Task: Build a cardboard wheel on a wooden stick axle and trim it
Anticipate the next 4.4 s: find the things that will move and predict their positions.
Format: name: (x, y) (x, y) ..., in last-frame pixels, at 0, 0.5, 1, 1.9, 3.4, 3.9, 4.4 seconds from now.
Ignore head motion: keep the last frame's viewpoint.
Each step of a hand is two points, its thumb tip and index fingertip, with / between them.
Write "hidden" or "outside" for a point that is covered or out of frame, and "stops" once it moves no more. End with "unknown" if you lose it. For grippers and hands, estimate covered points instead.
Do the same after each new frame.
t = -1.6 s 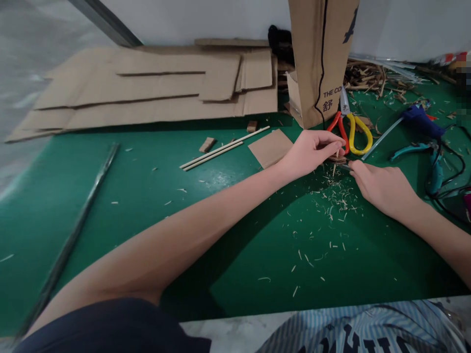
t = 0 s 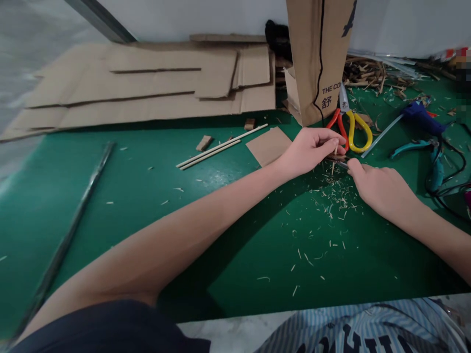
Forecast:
metal utility knife: (345, 166) (346, 166) (346, 167) (360, 162) (368, 157) (367, 159) (364, 161)
cardboard wheel on wooden stick axle: (336, 157) (336, 156) (337, 158) (337, 158) (332, 157) (340, 176) (345, 173)
left hand: (339, 141)/(347, 145) (339, 141)/(348, 144) (345, 144)/(349, 149) (343, 145)/(349, 144) (337, 144)/(339, 135) (350, 167)/(340, 152) (354, 162)/(354, 151)
right hand: (357, 174)/(354, 173) (355, 174)/(355, 174) (358, 175)/(356, 174) (358, 169)/(356, 167) (362, 166)/(363, 157) (356, 170)/(359, 160) (351, 171)/(355, 163)

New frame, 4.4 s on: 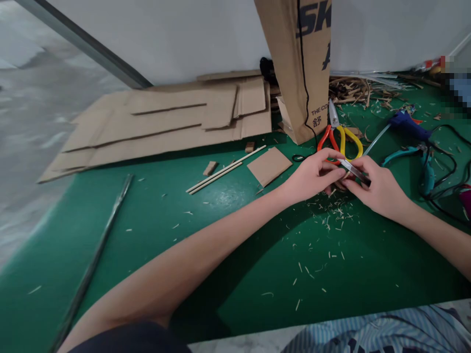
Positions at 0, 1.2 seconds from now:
cardboard wheel on wooden stick axle: (339, 184) (343, 166)
left hand: (345, 174)/(345, 163) (336, 158)/(333, 159)

